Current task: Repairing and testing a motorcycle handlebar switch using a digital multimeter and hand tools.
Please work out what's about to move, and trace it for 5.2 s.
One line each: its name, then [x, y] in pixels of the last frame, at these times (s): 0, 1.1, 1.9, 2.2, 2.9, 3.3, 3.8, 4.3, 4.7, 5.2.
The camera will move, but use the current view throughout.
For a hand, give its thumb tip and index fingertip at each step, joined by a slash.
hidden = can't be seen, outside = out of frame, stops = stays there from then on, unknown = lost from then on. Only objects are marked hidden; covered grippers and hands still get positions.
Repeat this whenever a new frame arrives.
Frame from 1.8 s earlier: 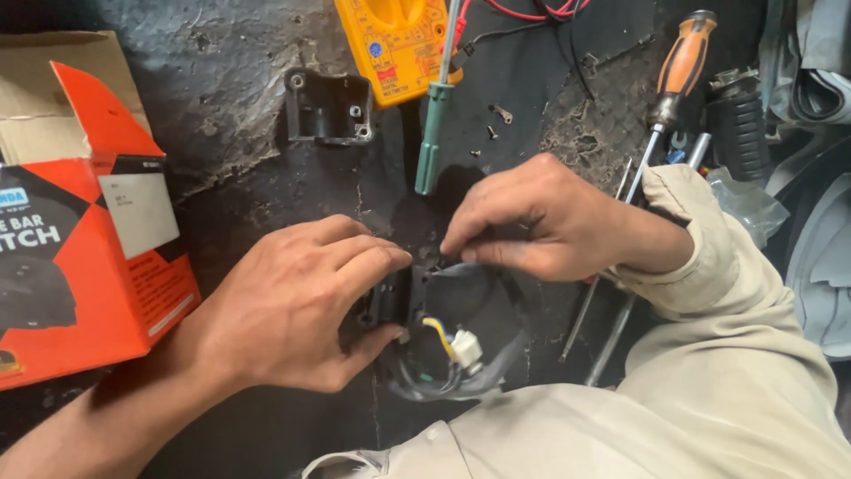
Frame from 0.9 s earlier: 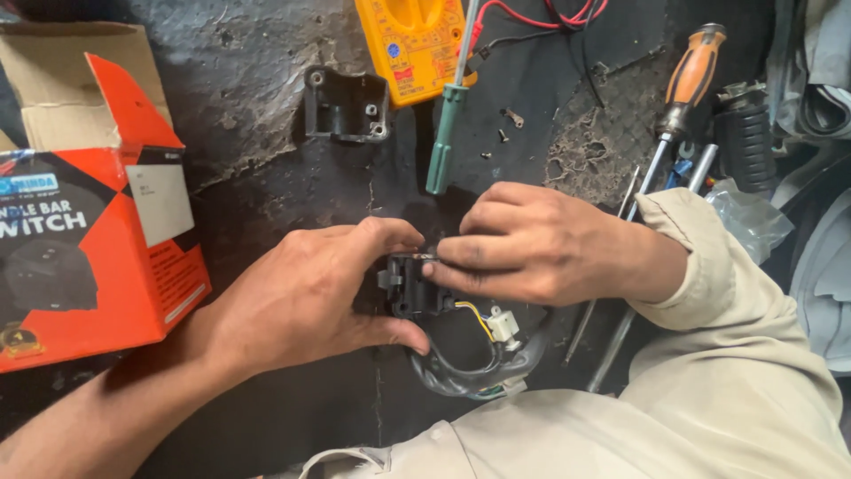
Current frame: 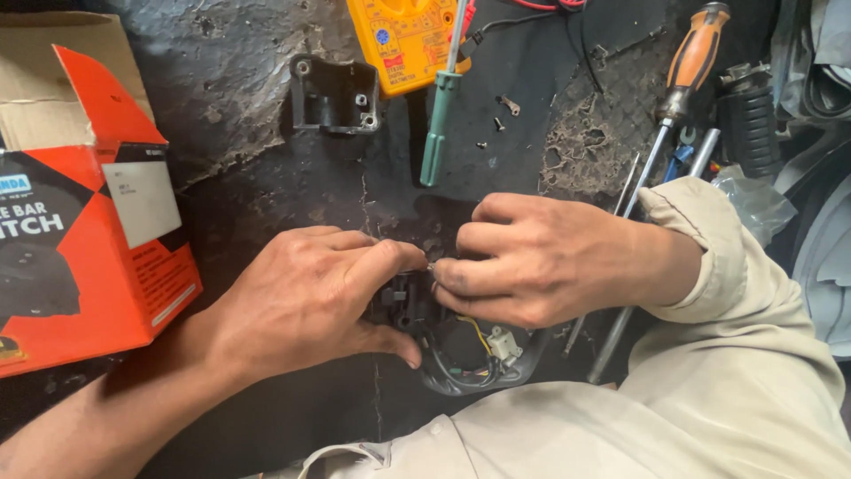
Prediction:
small curved black cover plate: [419, 299] [433, 298] [420, 246] [417, 232] [407, 232] [395, 228] [388, 236] [394, 228] hidden hidden
left hand: [414, 359]/[408, 259] [414, 360]/[409, 250] [404, 264]/[401, 256] [401, 271]/[412, 238] [362, 268]/[392, 230] [384, 265]/[387, 233] [400, 265]/[381, 238] [407, 252]/[377, 239] [401, 211]/[370, 218] [399, 182]/[367, 212]
right hand: [476, 303]/[444, 289] [492, 277]/[441, 271] [471, 223]/[439, 217] [478, 204]/[460, 187] [444, 244]/[438, 237] [463, 241]/[434, 224] [456, 245]/[424, 223] [434, 243]/[414, 202] [428, 253]/[396, 181] [454, 208]/[445, 144]

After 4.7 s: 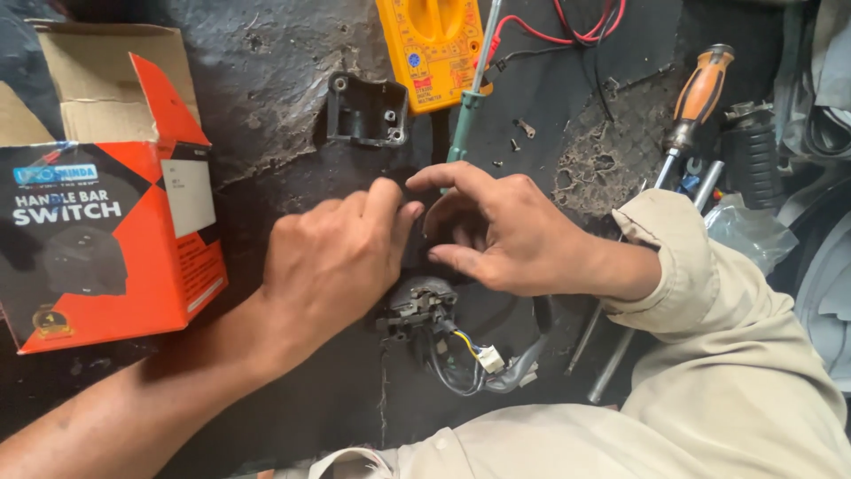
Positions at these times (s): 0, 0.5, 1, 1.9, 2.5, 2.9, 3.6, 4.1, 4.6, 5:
black handlebar switch assembly with wiring harness: [419, 306] [419, 306] [419, 306] [419, 306] [419, 312] [418, 314] [416, 281] [434, 278] [448, 265] [449, 266]
left hand: [418, 212]/[388, 218] [417, 185]/[387, 211] [422, 182]/[383, 195] [453, 322]/[426, 279] [394, 346]/[421, 281] [409, 343]/[414, 269] [465, 359]/[458, 332] [438, 313]/[447, 291] [448, 306]/[436, 290] [467, 323]/[425, 312]
right hand: [441, 254]/[414, 184] [467, 211]/[462, 150] [550, 191]/[546, 168] [503, 193]/[515, 182] [542, 234]/[528, 213] [513, 352]/[500, 324] [495, 344]/[490, 323] [496, 306]/[478, 276] [493, 312]/[501, 289] [493, 310]/[518, 301]

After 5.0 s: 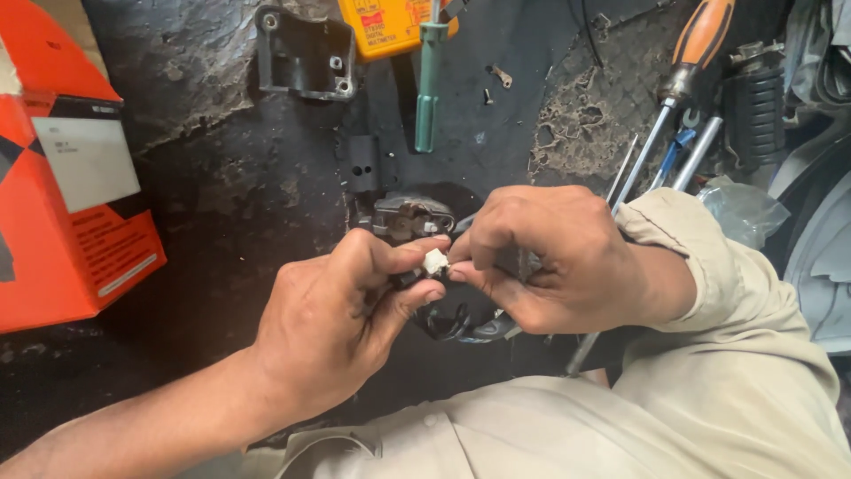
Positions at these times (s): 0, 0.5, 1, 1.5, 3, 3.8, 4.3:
small metal retaining clip: [500, 76] [500, 76] [500, 76] [500, 76] [500, 76] [495, 131] hidden
left hand: [432, 285]/[386, 273] [420, 275]/[405, 249] [403, 250]/[402, 240] [418, 267]/[407, 245] [434, 300]/[423, 286] [427, 338]/[391, 278] [419, 282]/[415, 261]
right hand: [460, 269]/[486, 258] [453, 261]/[479, 238] [457, 260]/[461, 240] [458, 257]/[454, 238] [516, 78]/[522, 60] [506, 134]/[517, 125] [443, 271]/[450, 255]

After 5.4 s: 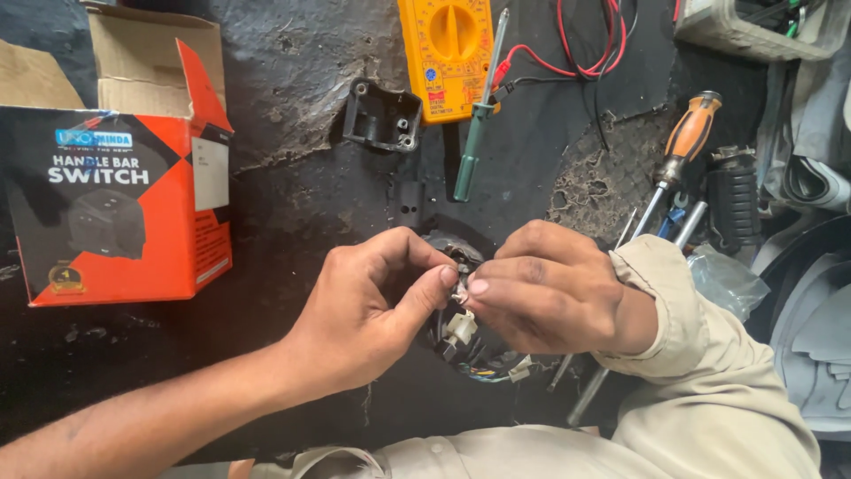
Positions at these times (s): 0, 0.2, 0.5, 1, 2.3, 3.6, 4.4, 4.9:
black handlebar switch assembly with wiring harness: [453, 259] [453, 259] [453, 259] [453, 259] [459, 268] [450, 232] [454, 234] [454, 238]
small metal retaining clip: [460, 289] [468, 278] [529, 146] [516, 162] stops
left hand: [448, 278]/[444, 278] [449, 275]/[451, 266] [424, 242]/[420, 225] [399, 274]/[423, 235] [448, 375]/[461, 330] [455, 301]/[467, 267] [455, 311]/[448, 284] [460, 323]/[444, 316]
right hand: [463, 289]/[482, 280] [481, 273]/[485, 269] [537, 162]/[537, 151] [530, 184]/[533, 174] [490, 315]/[526, 293] [484, 282]/[476, 262] [481, 279]/[478, 268] [483, 295]/[484, 284]

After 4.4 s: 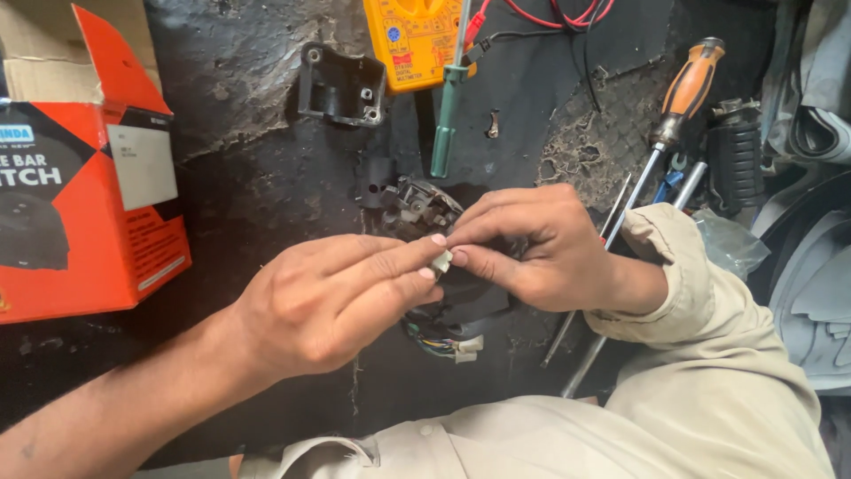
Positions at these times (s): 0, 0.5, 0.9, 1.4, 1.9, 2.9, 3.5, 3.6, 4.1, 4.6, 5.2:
black handlebar switch assembly with wiring harness: [423, 209] [423, 214] [427, 211] [431, 202] [430, 218] [424, 244] [420, 253] [420, 250] [412, 257] [427, 256] [423, 255]
green-handled screwdriver: [453, 79] [453, 79] [453, 79] [453, 79] [453, 79] [453, 79] [453, 79] [453, 79] [545, 203] [484, 265] [480, 268]
left hand: [427, 294]/[417, 267] [431, 309]/[413, 301] [436, 305]/[399, 313] [420, 246]/[404, 216] [390, 294]/[421, 172] [399, 283]/[405, 210] [412, 290]/[398, 224] [415, 288]/[403, 221] [406, 293]/[393, 217] [418, 292]/[403, 228] [416, 296]/[394, 237]
right hand: [458, 256]/[454, 244] [461, 273]/[461, 261] [463, 266]/[459, 260] [491, 169]/[502, 160] [487, 230]/[483, 179] [472, 363]/[468, 320] [499, 211]/[494, 191] [465, 161]/[464, 125] [572, 233]/[570, 192] [575, 311]/[512, 254] [556, 313]/[501, 259]

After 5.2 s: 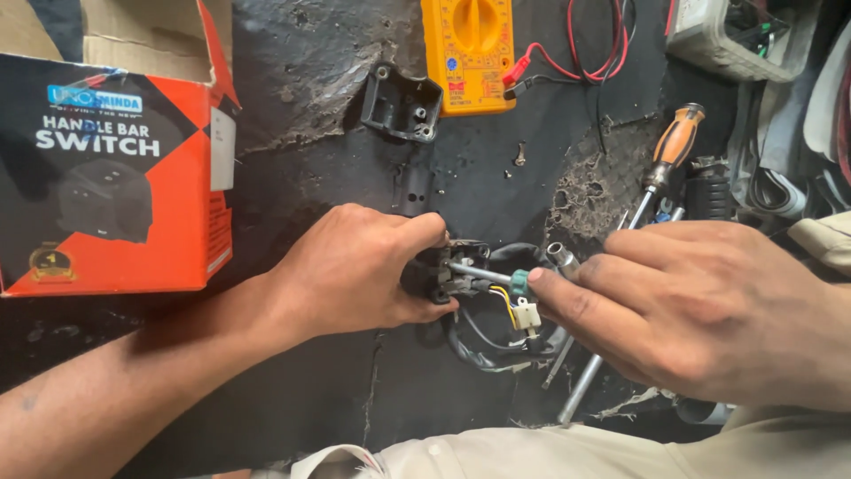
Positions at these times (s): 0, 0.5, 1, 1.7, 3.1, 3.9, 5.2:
green-handled screwdriver: [521, 282] [494, 274] [482, 274] [510, 281] [515, 280] [516, 286] [506, 182]
right hand: [588, 326]/[545, 274] [599, 327]/[530, 242] [566, 330]/[529, 259] [581, 335]/[535, 271] [600, 344]/[524, 297] [584, 354]/[519, 303] [551, 331]/[530, 325]

